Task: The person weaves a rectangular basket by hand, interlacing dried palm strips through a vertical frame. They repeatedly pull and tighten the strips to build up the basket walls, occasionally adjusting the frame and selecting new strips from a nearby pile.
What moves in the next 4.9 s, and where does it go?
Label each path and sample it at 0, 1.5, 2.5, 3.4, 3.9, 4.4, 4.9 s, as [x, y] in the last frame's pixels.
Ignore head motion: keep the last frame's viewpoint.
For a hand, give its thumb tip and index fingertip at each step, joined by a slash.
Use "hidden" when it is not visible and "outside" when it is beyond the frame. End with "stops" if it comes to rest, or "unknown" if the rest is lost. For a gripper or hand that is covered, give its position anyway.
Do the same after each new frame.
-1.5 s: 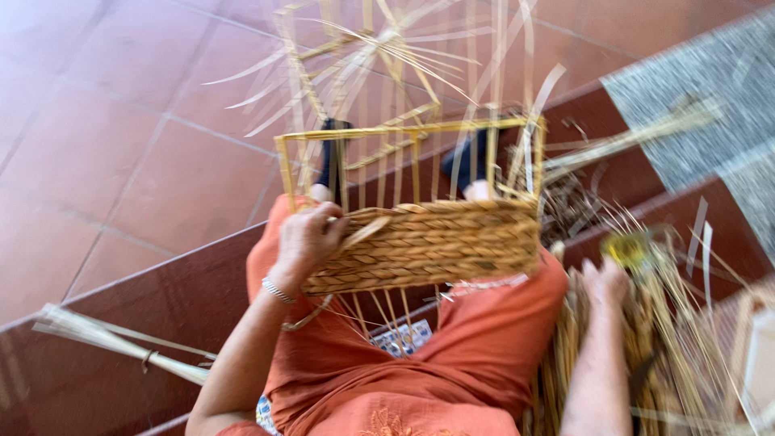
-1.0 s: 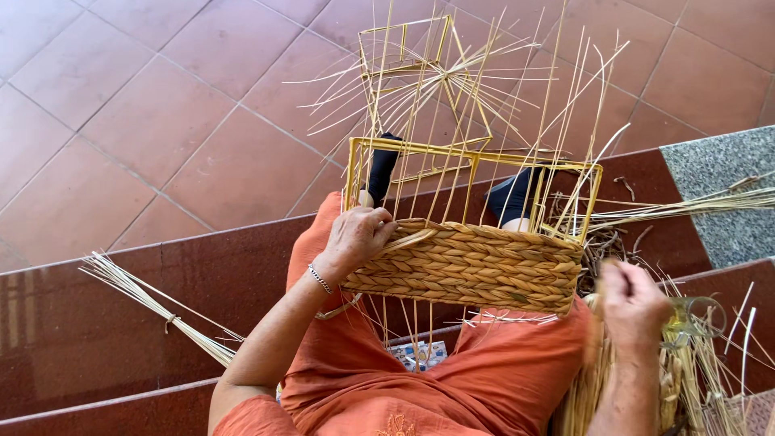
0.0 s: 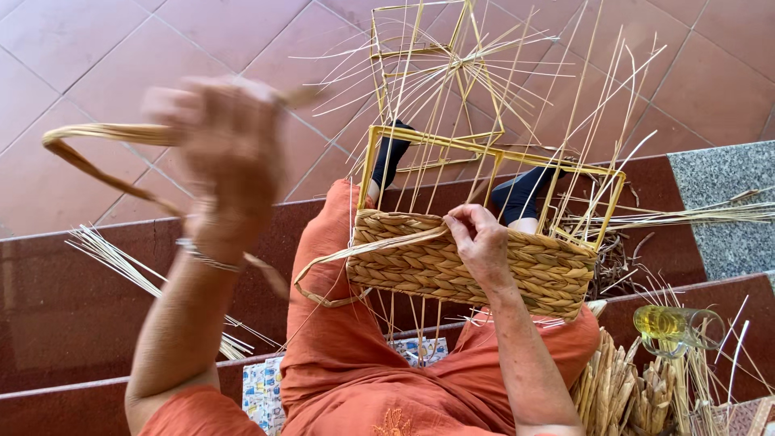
dried palm strip: [79, 160] [410, 207] [430, 104] [396, 247] [303, 229] [334, 157] [370, 163]
left hand: [258, 112]/[259, 115] [390, 198]/[370, 185] [441, 192]/[437, 187] [376, 219]/[367, 213] [383, 238]/[372, 233] [408, 204]/[406, 206] [426, 183]/[427, 187]
right hand: [449, 220]/[452, 217] [438, 224]/[436, 216] [450, 217]/[445, 212] [437, 212]/[442, 209] [434, 223]/[428, 202] [433, 223]/[431, 207] [437, 213]/[435, 208]

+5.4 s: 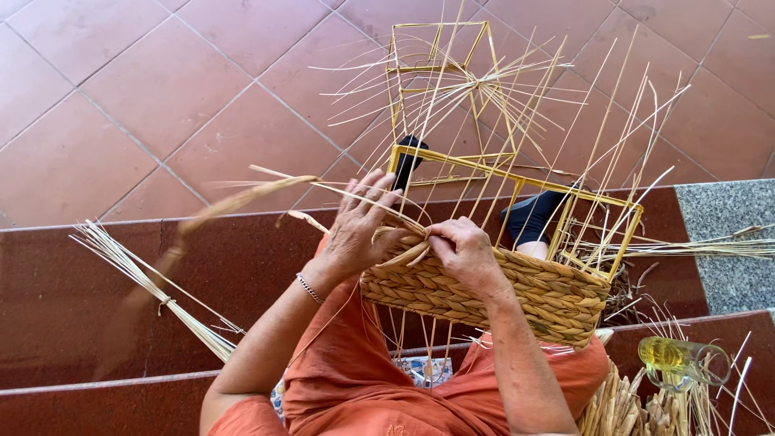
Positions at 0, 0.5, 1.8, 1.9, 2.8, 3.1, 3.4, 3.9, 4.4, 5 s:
dried palm strip: [248, 196] [301, 223] [309, 167] [316, 171] [372, 243] [307, 157] [362, 133] [354, 198] [368, 249] [301, 182]
left hand: [401, 233]/[396, 196] [384, 253]/[369, 235] [395, 227]/[409, 232] [399, 240]/[410, 231] [373, 252]/[361, 243] [363, 218]/[369, 211] [413, 203]/[405, 193] [346, 205]/[378, 219] [370, 218]/[366, 213] [356, 207]/[360, 197]
right hand: [429, 239]/[426, 232] [434, 223]/[456, 204] [423, 229]/[424, 217] [420, 229]/[417, 221] [410, 220]/[404, 209] [411, 223]/[410, 217] [417, 222]/[412, 216] [407, 218]/[406, 216] [404, 211]/[406, 202] [394, 217]/[396, 207]

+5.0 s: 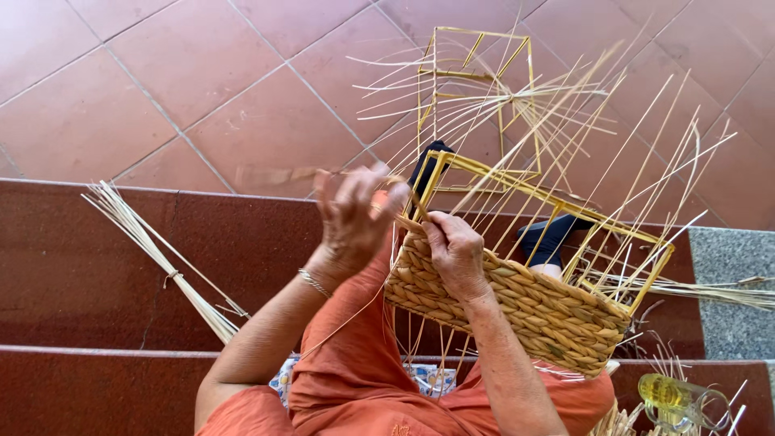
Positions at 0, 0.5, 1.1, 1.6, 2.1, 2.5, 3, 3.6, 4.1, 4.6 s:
dried palm strip: [339, 173] [392, 236] [322, 168] [490, 304] [477, 304] [469, 306] [472, 304] [477, 297] [494, 295] [448, 302]
left hand: [392, 207]/[398, 197] [426, 193]/[437, 186] [334, 162]/[355, 181] [408, 260]/[397, 244] [405, 220]/[403, 206] [410, 208]/[405, 205] [423, 211]/[429, 212] [419, 209]/[412, 192] [445, 224]/[457, 216] [443, 227]/[448, 220]
right hand: [425, 221]/[428, 212] [428, 221]/[429, 225] [434, 226]/[431, 216] [437, 229]/[435, 233] [440, 229]/[448, 239] [435, 238]/[441, 243] [436, 201]/[449, 186] [557, 263]/[544, 264] [606, 364]/[598, 356] [594, 407]/[597, 410]

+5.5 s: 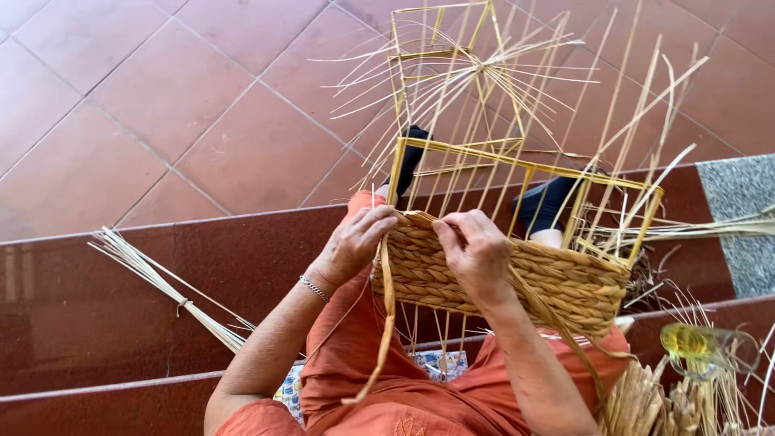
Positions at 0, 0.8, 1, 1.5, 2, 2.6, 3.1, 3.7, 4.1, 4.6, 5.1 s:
dried palm strip: [389, 309] [490, 184] [452, 113] [514, 189] hidden hidden hidden hidden hidden hidden hidden
dried palm strip: [551, 317] [535, 310] [530, 316] [531, 309] [543, 330] [581, 256] [564, 255] [546, 297] [553, 251] [499, 276] [487, 287]
left hand: [387, 231]/[395, 218] [400, 208]/[397, 201] [394, 203]/[389, 190] [404, 219]/[407, 215] [406, 197]/[408, 169] [418, 239]/[421, 224] [416, 225]/[415, 219] [419, 208]/[419, 206] [422, 238]/[438, 214] [423, 210]/[423, 209] [426, 211]/[415, 201]
right hand: [435, 221]/[444, 221] [416, 201]/[419, 197] [412, 210]/[413, 206] [435, 215]/[451, 215] [445, 239]/[460, 231] [460, 206]/[465, 200] [449, 223]/[462, 218] [442, 250]/[453, 241] [472, 210]/[470, 201] [473, 222]/[477, 218] [458, 232]/[465, 230]

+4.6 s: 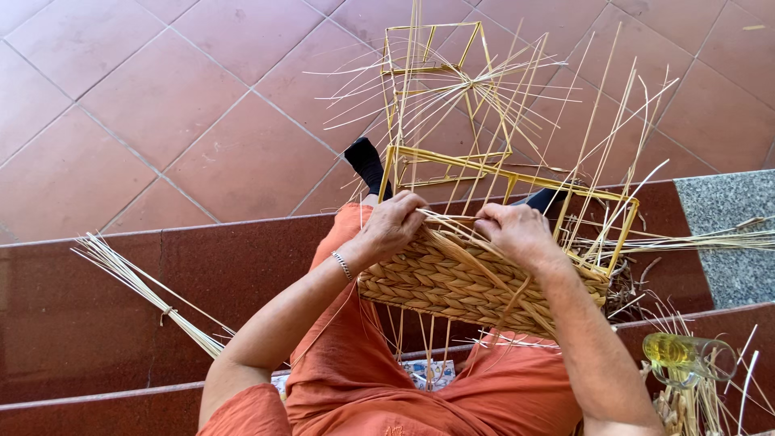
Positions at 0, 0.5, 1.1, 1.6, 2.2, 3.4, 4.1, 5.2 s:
rectangular woven basket with yellow frame: [492, 249] [492, 253] [483, 251] [464, 254] [468, 256] [494, 256] stops
dried palm strip: [496, 279] [485, 290] [509, 299] [480, 305] [463, 309] [520, 262] [541, 291] [543, 279]
left hand: [422, 214]/[422, 213] [425, 215]/[414, 205] [421, 204]/[435, 180] [388, 224]/[350, 178] [392, 233]/[348, 189] [444, 234]/[443, 230] [433, 223]/[433, 193] [448, 256]/[449, 241]
right hand: [472, 226]/[475, 222] [457, 235]/[464, 233] [523, 290]/[529, 289] [565, 273]/[584, 260] [564, 286]/[581, 272] [508, 244]/[510, 245] [474, 248]/[479, 244] [494, 226]/[492, 218]

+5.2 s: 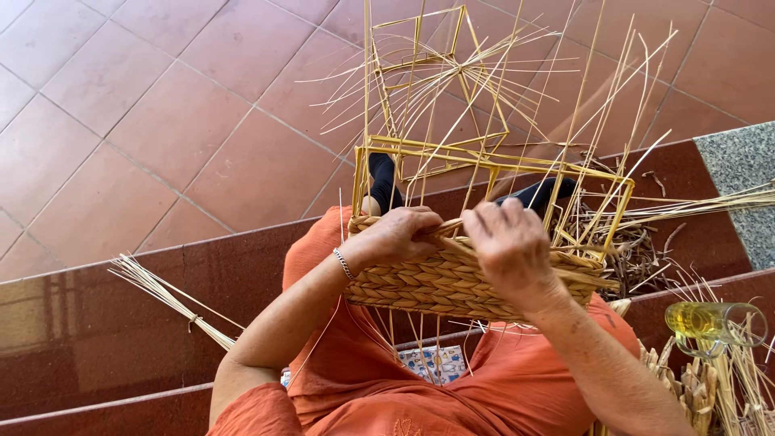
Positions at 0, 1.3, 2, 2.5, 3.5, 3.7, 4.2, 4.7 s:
rectangular woven basket with yellow frame: [482, 242] [476, 243] [471, 242] [464, 240] [460, 239] [459, 238] [454, 245] [455, 244]
dried palm strip: [533, 266] [483, 234] [551, 263] [541, 249] [535, 278] [568, 243] [537, 158] [432, 190]
left hand: [436, 252]/[436, 236] [437, 215]/[431, 211] [439, 227]/[454, 216] [457, 222]/[451, 218] [445, 231]/[457, 221] [450, 246]/[459, 228] [451, 214]/[444, 214] [458, 215]/[449, 223]
right hand: [476, 216]/[473, 209] [481, 255]/[493, 254] [506, 258]/[511, 256] [514, 234]/[513, 234] [497, 273]/[500, 270] [507, 235]/[514, 231] [466, 218]/[457, 210] [491, 231]/[485, 214]

